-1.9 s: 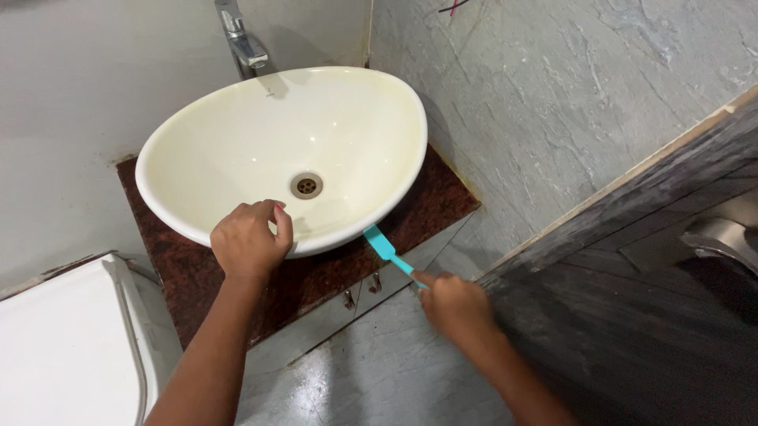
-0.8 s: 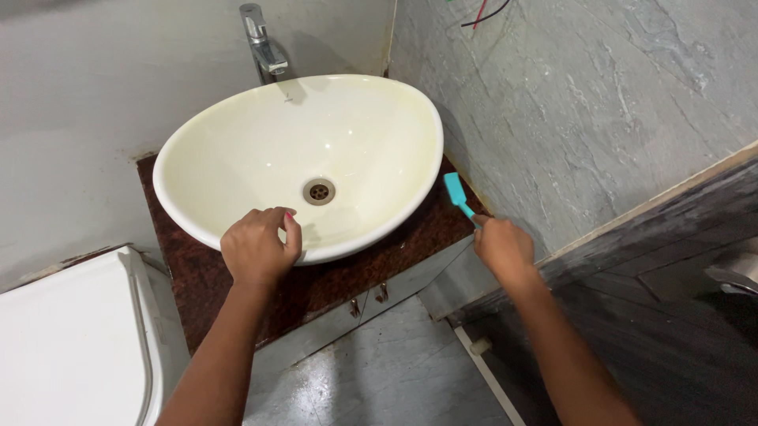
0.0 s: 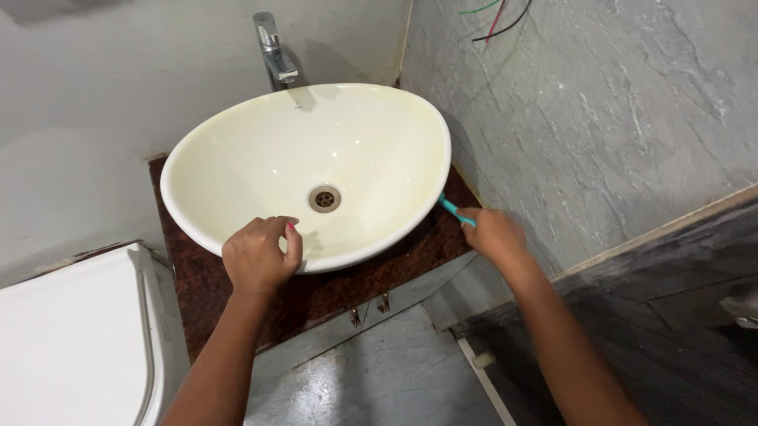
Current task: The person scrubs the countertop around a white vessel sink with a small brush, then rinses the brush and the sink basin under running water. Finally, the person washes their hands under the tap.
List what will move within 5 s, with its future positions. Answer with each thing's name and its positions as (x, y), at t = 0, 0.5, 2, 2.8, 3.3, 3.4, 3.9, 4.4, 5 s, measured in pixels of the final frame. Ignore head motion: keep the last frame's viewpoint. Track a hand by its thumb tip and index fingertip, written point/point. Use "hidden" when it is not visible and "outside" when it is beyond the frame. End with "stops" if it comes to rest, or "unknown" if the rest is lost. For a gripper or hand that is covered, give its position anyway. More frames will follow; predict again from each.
small turquoise scrub brush: (451, 208) (460, 183) (494, 228) (493, 249) (483, 209) (475, 204) (441, 227) (419, 257) (371, 314)
left hand: (286, 225)/(291, 226) (286, 227)/(291, 228) (279, 224)/(285, 225) (278, 225)/(285, 225) (280, 225)/(287, 226) (279, 226)/(286, 227) (282, 227)/(289, 229) (282, 226)/(288, 229) (281, 259)/(283, 236)
right hand: (466, 227)/(463, 213) (472, 203)/(476, 198) (510, 253)/(505, 238) (518, 279)/(514, 261) (498, 232)/(497, 218) (485, 225)/(484, 210) (453, 248)/(448, 232) (415, 296)/(423, 274) (396, 351)/(409, 360)

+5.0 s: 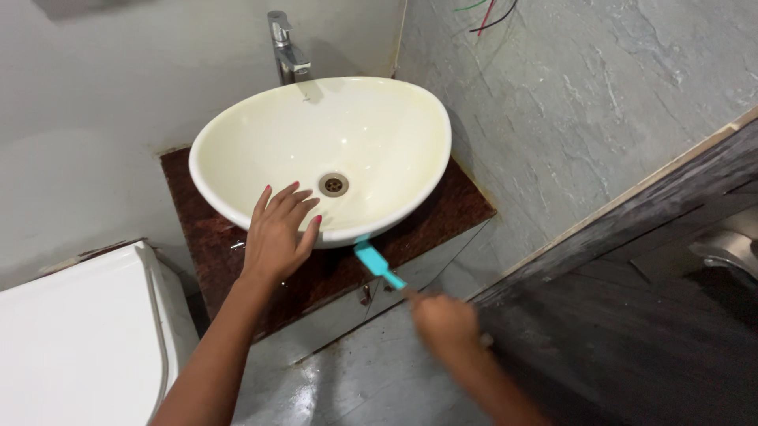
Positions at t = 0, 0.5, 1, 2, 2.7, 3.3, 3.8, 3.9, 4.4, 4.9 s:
small turquoise scrub brush: (390, 277) (381, 273) (376, 271) (351, 300) (426, 261) (408, 262) (413, 254) (438, 241) (355, 279) (310, 304)
left hand: (316, 221)/(316, 202) (305, 246)/(290, 204) (305, 246)/(291, 203) (298, 261)/(290, 203) (298, 263)/(290, 203) (297, 266)/(288, 204) (298, 266)/(287, 204) (299, 267)/(287, 204) (291, 264)/(288, 204) (287, 267)/(293, 204)
right hand: (414, 307)/(425, 316) (393, 308)/(397, 303) (400, 305)/(395, 284) (379, 342)/(375, 314) (443, 300)/(441, 279) (435, 297)/(432, 276) (440, 284)/(437, 265) (453, 270)/(451, 253) (375, 306)/(371, 287) (339, 330)/(336, 321)

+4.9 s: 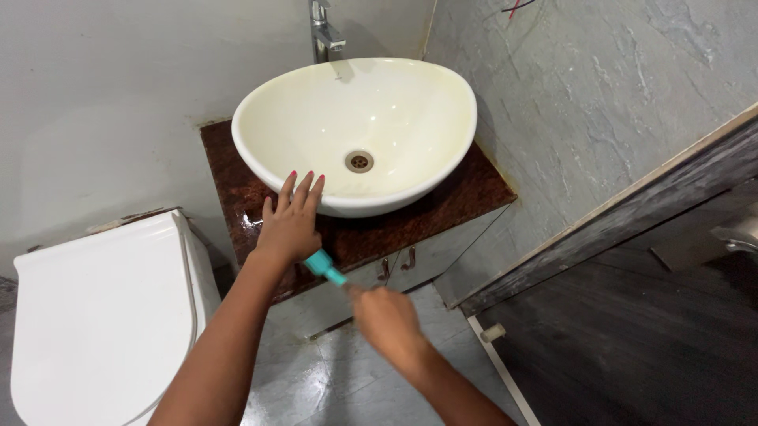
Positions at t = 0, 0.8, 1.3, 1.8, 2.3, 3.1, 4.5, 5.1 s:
small turquoise scrub brush: (333, 275) (352, 254) (325, 257) (259, 236) (379, 251) (432, 242) (441, 248) (424, 245)
right hand: (360, 301)/(357, 293) (374, 284)/(363, 263) (348, 283)/(333, 260) (307, 280)/(316, 285) (407, 278)/(400, 257) (450, 274)/(449, 258) (451, 287)/(453, 265) (440, 275)/(444, 273)

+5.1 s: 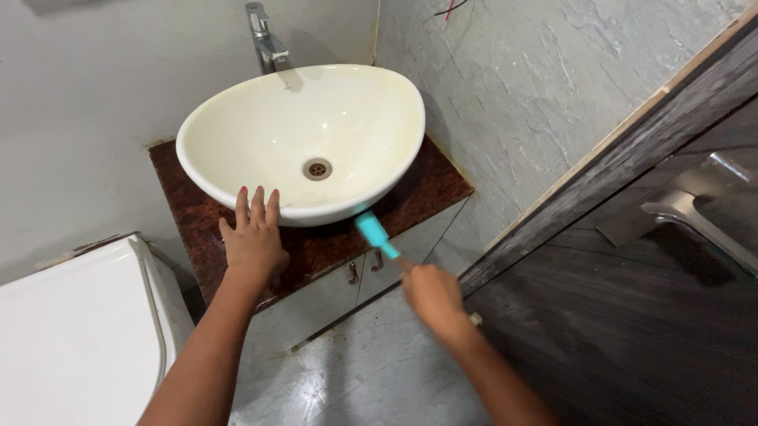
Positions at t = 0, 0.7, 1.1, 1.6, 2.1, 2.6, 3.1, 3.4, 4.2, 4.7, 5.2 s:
small turquoise scrub brush: (386, 247) (407, 232) (424, 227) (424, 229) (441, 206) (428, 201) (444, 176) (436, 177) (428, 164) (436, 147) (436, 170)
left hand: (277, 255)/(273, 190) (298, 226)/(275, 190) (332, 200)/(309, 175) (331, 180)/(305, 158) (326, 168)/(299, 154) (322, 169)/(308, 160) (320, 173)/(308, 171) stops
right hand: (403, 276)/(408, 273) (428, 254)/(423, 238) (442, 247)/(436, 232) (454, 246)/(446, 233) (462, 229)/(454, 216) (450, 217)/(443, 204) (458, 196)/(454, 184) (455, 193)/(450, 182) (441, 172)/(437, 164) (445, 163)/(441, 157) (452, 184)/(447, 174)

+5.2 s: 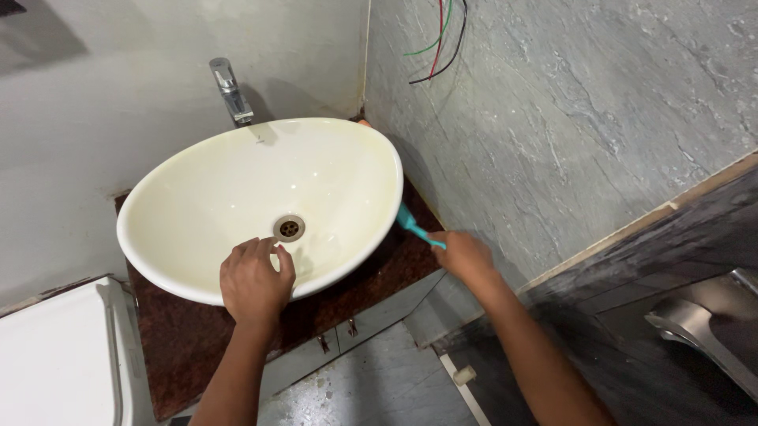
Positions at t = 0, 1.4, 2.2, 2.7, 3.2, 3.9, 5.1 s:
small turquoise scrub brush: (418, 231) (437, 244) (460, 253) (440, 265) (461, 256) (434, 240) (408, 231)
right hand: (435, 249)/(430, 235) (450, 272)/(446, 255) (472, 283)/(469, 265) (465, 290)/(460, 271) (473, 285)/(471, 268) (448, 267)/(444, 249) (422, 252)/(412, 231)

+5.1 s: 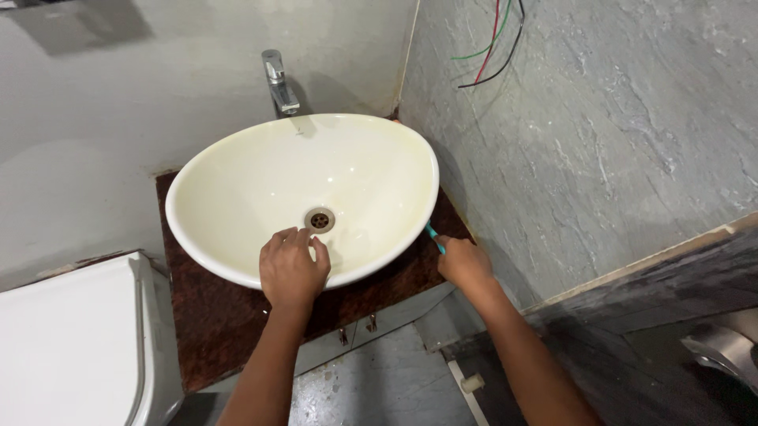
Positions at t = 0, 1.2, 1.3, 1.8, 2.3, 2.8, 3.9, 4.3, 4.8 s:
small turquoise scrub brush: (434, 235) (448, 242) (454, 231) (437, 232) (427, 243) (435, 212) (427, 242) (463, 233) (439, 260)
right hand: (446, 257)/(437, 236) (470, 269)/(458, 250) (470, 258)/(460, 240) (455, 260)/(444, 241) (444, 266)/(431, 247) (446, 235)/(443, 227) (442, 266)/(432, 247) (472, 260)/(471, 241) (454, 293)/(458, 287)

